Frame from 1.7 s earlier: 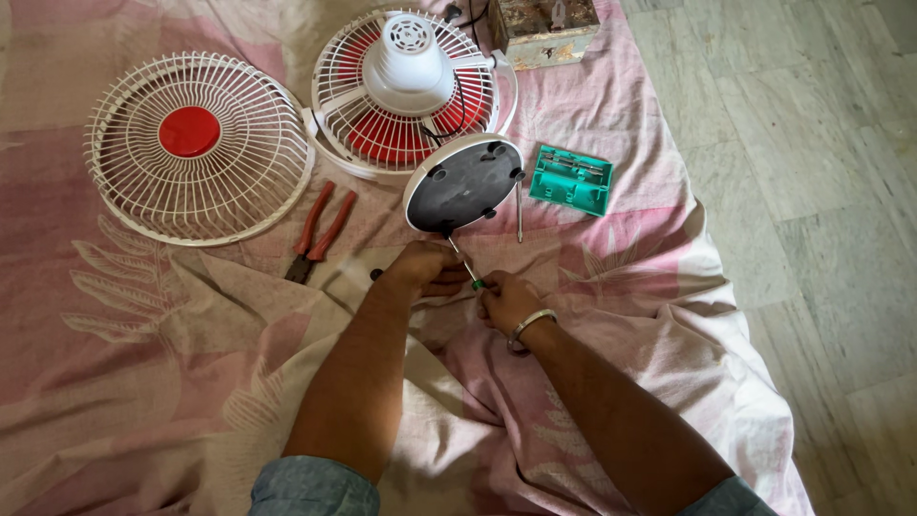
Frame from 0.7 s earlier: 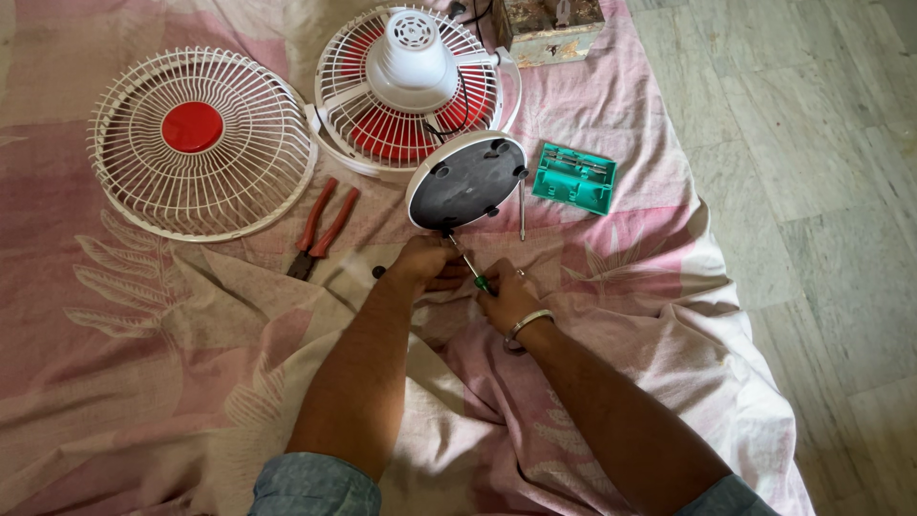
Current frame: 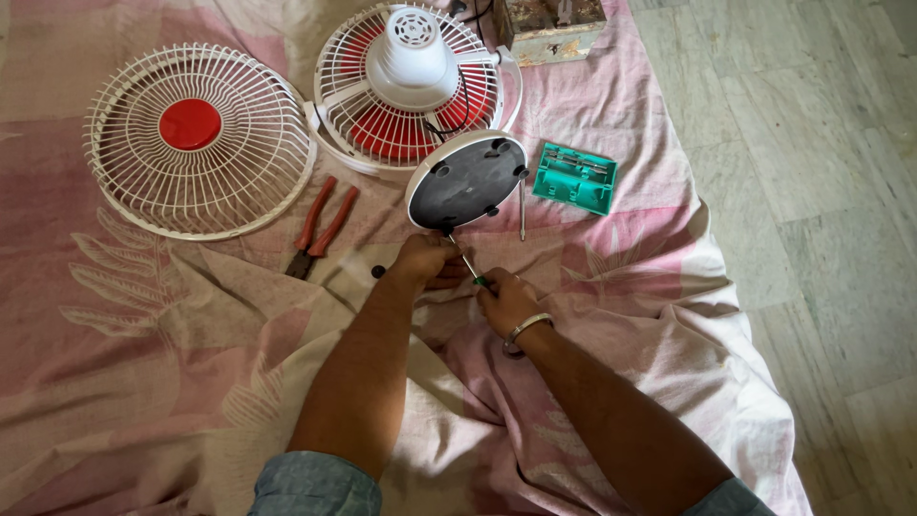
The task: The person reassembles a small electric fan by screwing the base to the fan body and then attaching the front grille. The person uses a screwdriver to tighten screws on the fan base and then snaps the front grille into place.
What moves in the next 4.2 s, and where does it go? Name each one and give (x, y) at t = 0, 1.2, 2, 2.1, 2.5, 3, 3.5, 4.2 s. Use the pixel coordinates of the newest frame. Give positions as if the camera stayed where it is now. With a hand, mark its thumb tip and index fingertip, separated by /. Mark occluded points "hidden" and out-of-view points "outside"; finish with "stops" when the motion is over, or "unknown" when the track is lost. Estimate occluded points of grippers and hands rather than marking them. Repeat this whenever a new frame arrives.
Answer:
right hand: (482, 292)/(483, 286) (479, 288)/(480, 283) (471, 290)/(483, 276) (473, 288)/(477, 284) (468, 290)/(482, 275) (456, 289)/(477, 274) (456, 293)/(473, 276) (456, 280)/(457, 282)

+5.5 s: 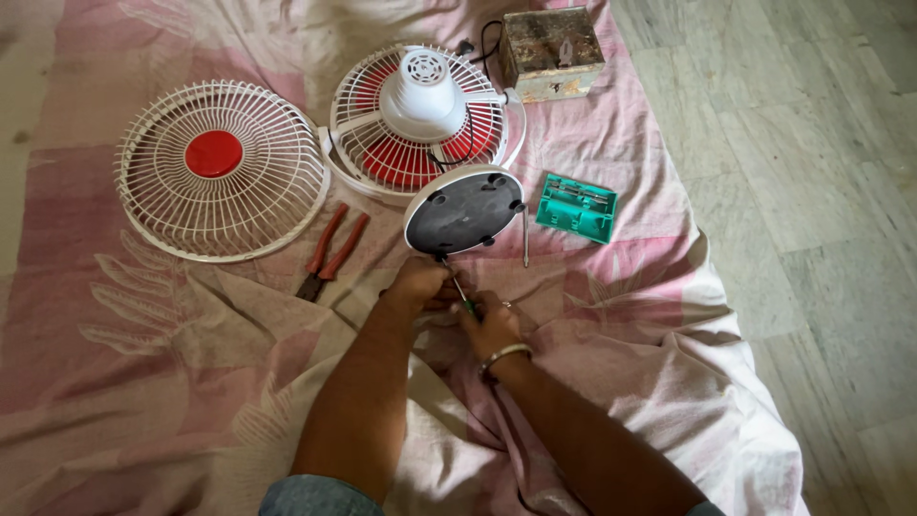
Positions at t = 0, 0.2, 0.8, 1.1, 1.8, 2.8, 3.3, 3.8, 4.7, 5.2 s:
left hand: (452, 267)/(459, 272) (454, 264)/(460, 272) (455, 261)/(456, 268) (460, 266)/(455, 273) (452, 259)/(453, 271) (426, 248)/(415, 233) (436, 241)/(421, 234) stops
right hand: (456, 305)/(472, 299) (459, 306)/(473, 299) (454, 303)/(457, 317) (458, 309)/(471, 296) (454, 304)/(463, 315) (460, 302)/(465, 299) (471, 296)/(483, 288) (473, 299)/(485, 289) (472, 287)/(477, 291) (472, 286)/(475, 289)

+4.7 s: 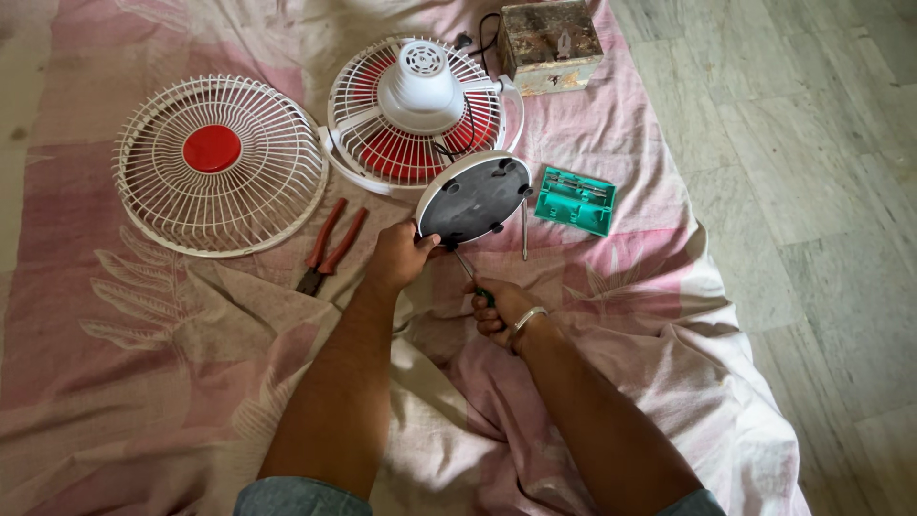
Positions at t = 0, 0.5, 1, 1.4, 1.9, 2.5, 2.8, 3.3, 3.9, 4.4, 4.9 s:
green-handled screwdriver: (476, 284) (476, 287) (478, 285) (477, 281) (476, 281) (525, 278) (533, 282) (544, 286) stops
white and red fan with round black-bottomed base: (473, 198) (475, 199) (475, 199) (477, 199) (479, 199) (480, 198) (480, 198) (480, 198) (490, 195) (493, 192) (495, 189)
small black rubber foot: hidden hidden hidden hidden hidden hidden hidden (478, 270) (452, 238) stops
left hand: (438, 239)/(426, 232) (439, 239)/(424, 235) (440, 239)/(426, 234) (441, 237)/(428, 234) (442, 238)/(428, 236) (385, 288)/(375, 276) (423, 288)/(425, 276) (450, 269)/(453, 257) (445, 206)/(435, 211) stops
right hand: (474, 283)/(479, 288) (474, 283)/(477, 286) (476, 276)/(475, 285) (475, 286)/(474, 287) (474, 284)/(477, 296) (524, 287)/(528, 279) (530, 291)/(535, 278) (485, 271)/(478, 260) (458, 243)/(459, 232) (458, 237)/(460, 226) (457, 233)/(464, 224)

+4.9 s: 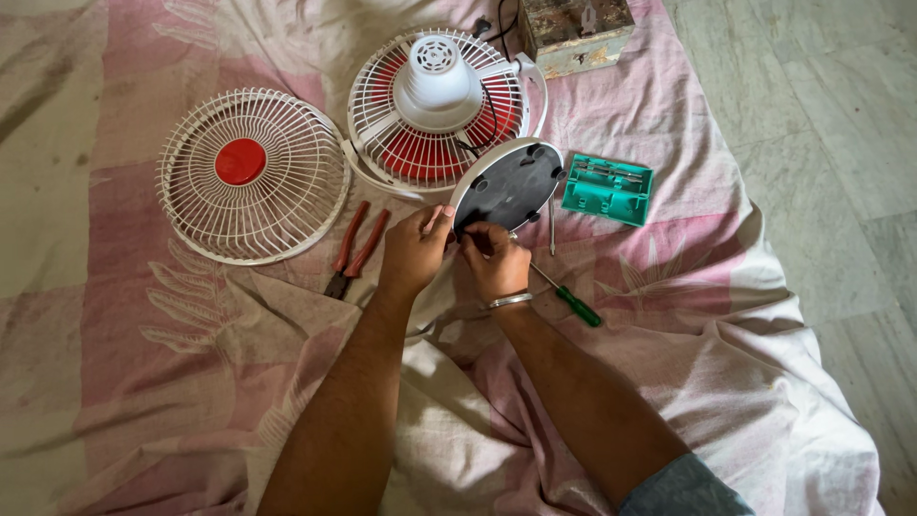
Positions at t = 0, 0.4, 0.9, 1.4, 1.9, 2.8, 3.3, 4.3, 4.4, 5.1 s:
green-handled screwdriver: (562, 291) (562, 291) (562, 291) (562, 291) (538, 290) (493, 288) (497, 282) (500, 279) (499, 278) (482, 287)
white and red fan with round black-bottomed base: (507, 188) (508, 187) (506, 186) (503, 188) (506, 192) (499, 191) (501, 191) (500, 191) (499, 192) (490, 197)
left hand: (450, 208)/(446, 209) (449, 208)/(447, 213) (452, 209)/(446, 209) (456, 229)/(451, 233) (453, 230)/(442, 225) (449, 229)/(438, 222) (450, 226)/(440, 222) (450, 227)/(440, 223) (448, 226)/(440, 223) (418, 208)/(430, 231)
right hand: (466, 237)/(473, 227) (466, 237)/(472, 228) (469, 234)/(474, 225) (469, 236)/(474, 227) (505, 263)/(523, 247) (496, 302)/(498, 292) (499, 298)/(500, 286) (504, 292)/(508, 273) (505, 288)/(511, 280) (479, 298)/(482, 293)

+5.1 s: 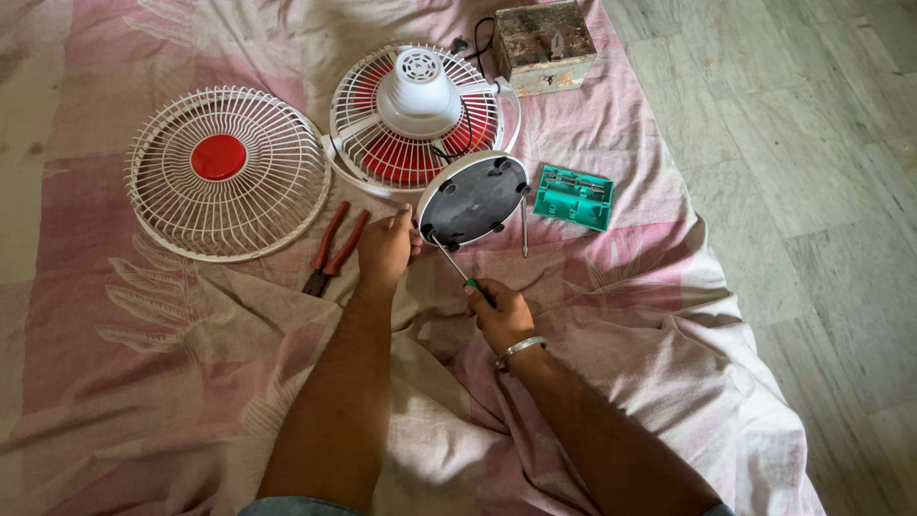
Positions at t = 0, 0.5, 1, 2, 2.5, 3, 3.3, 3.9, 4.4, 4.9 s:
green-handled screwdriver: (468, 282) (469, 285) (483, 276) stops
left hand: (407, 207)/(417, 229) (422, 208)/(426, 228) (425, 207)/(432, 225) stops
right hand: (467, 292)/(468, 288) (472, 289)/(472, 293) (482, 280)/(498, 273) (487, 273)/(496, 275) (483, 279)/(499, 271) (484, 280)/(501, 270) (481, 280)/(502, 272) (486, 275)/(491, 279) (480, 281)/(495, 270) (478, 278)/(496, 271)

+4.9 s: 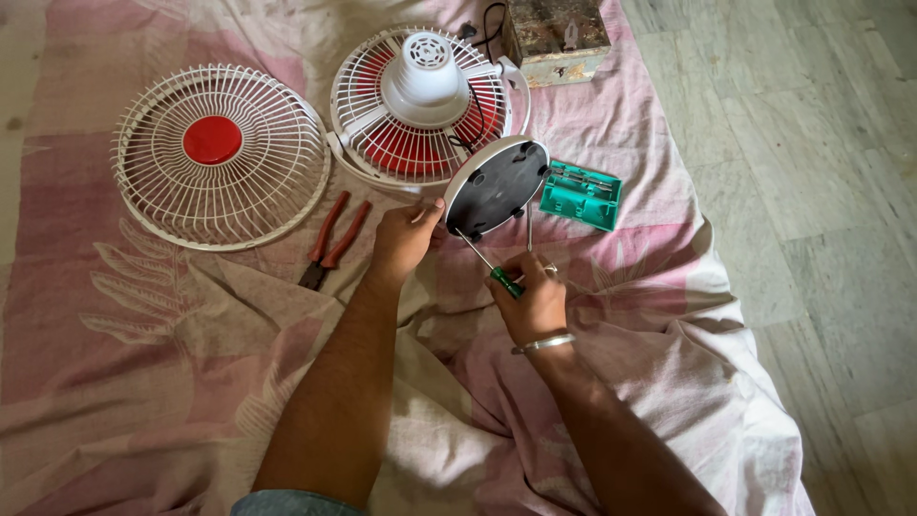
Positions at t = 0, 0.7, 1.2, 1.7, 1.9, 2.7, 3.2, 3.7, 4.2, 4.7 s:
green-handled screwdriver: (494, 271) (484, 274) (484, 273) (486, 268) (489, 268) (491, 262) (484, 261) (483, 261) (479, 260) hidden
right hand: (489, 276)/(507, 269) (487, 271)/(484, 280) (485, 268)/(480, 278) (482, 272)/(485, 262) (487, 276)/(495, 269) (488, 272)/(494, 266) (485, 273)/(487, 256) (485, 270)/(481, 255) (480, 269)/(473, 237) (524, 285)/(530, 261)

